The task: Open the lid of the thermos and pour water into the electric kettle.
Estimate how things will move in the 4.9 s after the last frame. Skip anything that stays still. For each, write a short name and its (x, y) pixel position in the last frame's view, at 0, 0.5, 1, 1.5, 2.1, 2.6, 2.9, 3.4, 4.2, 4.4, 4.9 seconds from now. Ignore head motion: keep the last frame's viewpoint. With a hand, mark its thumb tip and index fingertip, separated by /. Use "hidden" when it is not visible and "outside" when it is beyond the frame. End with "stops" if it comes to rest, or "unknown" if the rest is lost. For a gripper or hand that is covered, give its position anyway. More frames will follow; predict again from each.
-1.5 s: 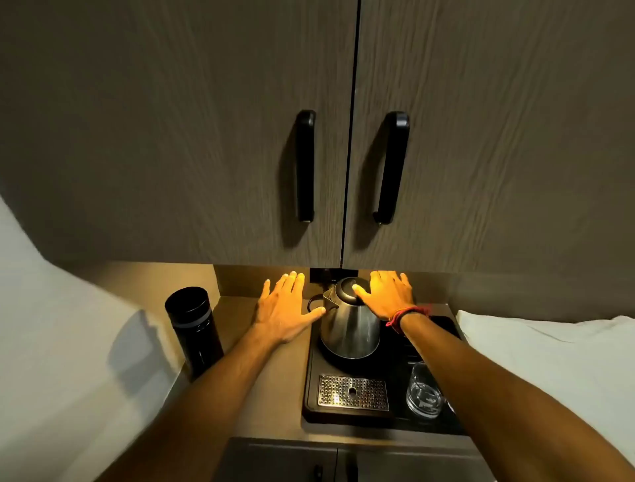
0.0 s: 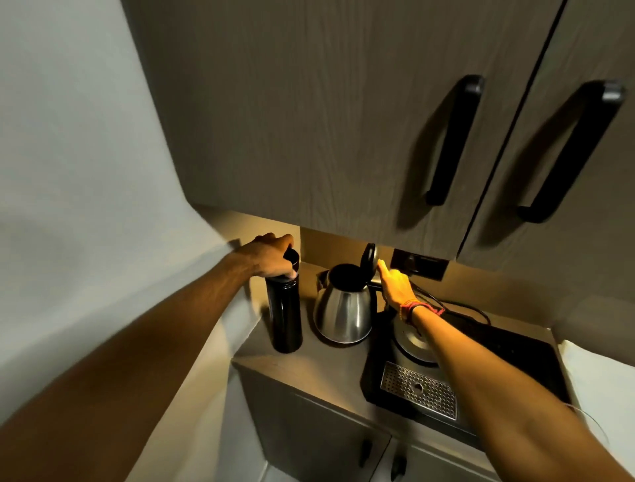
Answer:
black thermos bottle: (285, 313) (285, 313) (285, 313) (287, 306) (281, 311) (285, 301) (285, 299) (286, 291) (279, 291) (281, 295) (284, 305)
round black thermos lid: (287, 261) (325, 354) (319, 363) stops
left hand: (294, 273)/(287, 250) (335, 367)/(324, 336) (328, 313)/(306, 286) (305, 305)/(284, 282) (306, 313)/(284, 289) (308, 304)/(288, 280) (308, 302)/(289, 277) (308, 296)/(291, 272) (306, 299)/(291, 276) (311, 301)/(294, 278) (302, 304)/(281, 281)
right hand: (387, 284)/(387, 297) (370, 280)/(373, 261) (364, 271)/(377, 258) (367, 271)/(383, 258) (365, 269)/(383, 256) (365, 270)/(385, 257) (366, 269)/(385, 258) (366, 269)/(386, 258) (365, 270)/(385, 260) (365, 270)/(383, 260) (360, 281)/(365, 264)

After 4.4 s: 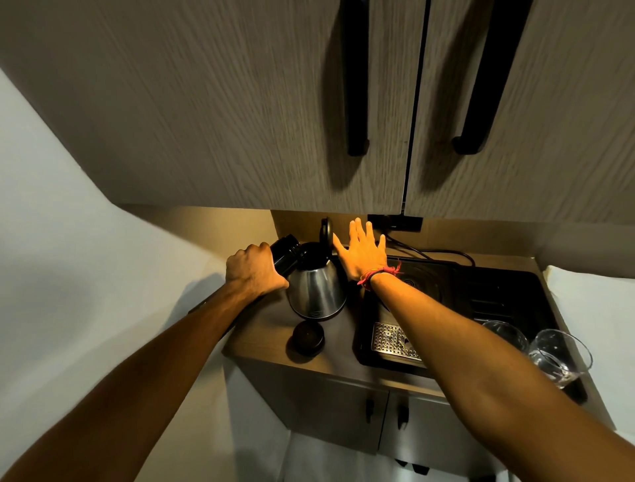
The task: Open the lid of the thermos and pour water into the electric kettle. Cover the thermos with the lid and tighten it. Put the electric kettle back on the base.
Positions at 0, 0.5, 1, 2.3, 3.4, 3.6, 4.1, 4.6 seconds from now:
black thermos bottle: (248, 281) (257, 290) (251, 296) (248, 292) (250, 283) stops
round black thermos lid: (308, 337) (308, 337) (308, 337) (282, 262) (235, 249) stops
stainless steel electric kettle: (316, 283) (316, 283) (310, 283) (293, 290) (313, 284) (316, 282) (383, 257) (416, 270)
left hand: (284, 280)/(263, 260) (277, 285)/(253, 265) (274, 248)/(248, 221) (247, 258)/(216, 238) (326, 281)/(303, 236) (331, 285)/(305, 245) (400, 252)/(376, 235) (443, 271)/(412, 229)
right hand: (334, 237)/(354, 223) (333, 249)/(337, 230) (310, 251)/(319, 233) (260, 271)/(278, 249) (346, 276)/(341, 246) (347, 262)/(344, 245) (432, 240)/(428, 239) (472, 251)/(476, 228)

